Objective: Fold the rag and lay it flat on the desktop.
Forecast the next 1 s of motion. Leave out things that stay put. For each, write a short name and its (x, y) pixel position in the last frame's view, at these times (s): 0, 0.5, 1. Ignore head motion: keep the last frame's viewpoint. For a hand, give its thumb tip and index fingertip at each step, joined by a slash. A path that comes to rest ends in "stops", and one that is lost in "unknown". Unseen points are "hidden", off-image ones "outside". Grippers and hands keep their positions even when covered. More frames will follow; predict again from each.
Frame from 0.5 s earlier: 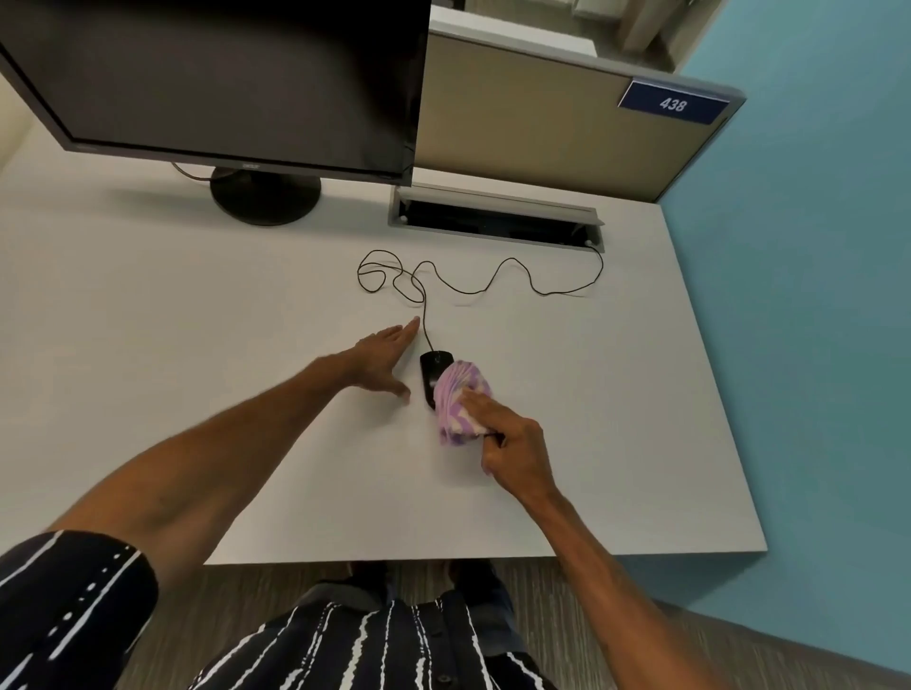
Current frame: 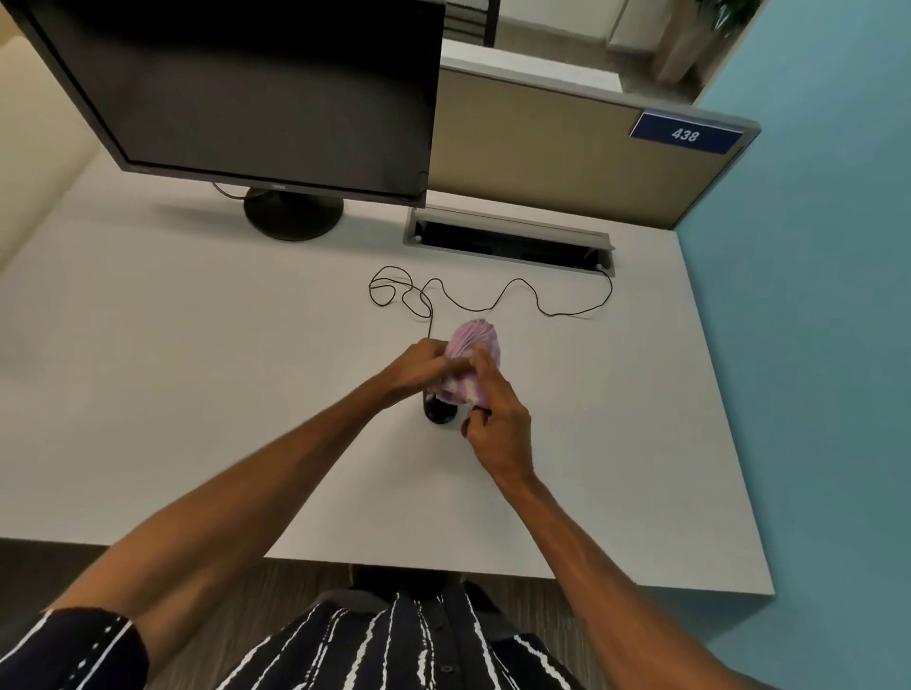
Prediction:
purple and cream zigzag rag: (468, 359) (510, 350) (552, 385)
left hand: (474, 359)/(458, 378) (509, 344)/(493, 320) (543, 347)/(529, 342)
right hand: (478, 406)/(480, 348) (530, 337)/(540, 316) (575, 352)/(581, 344)

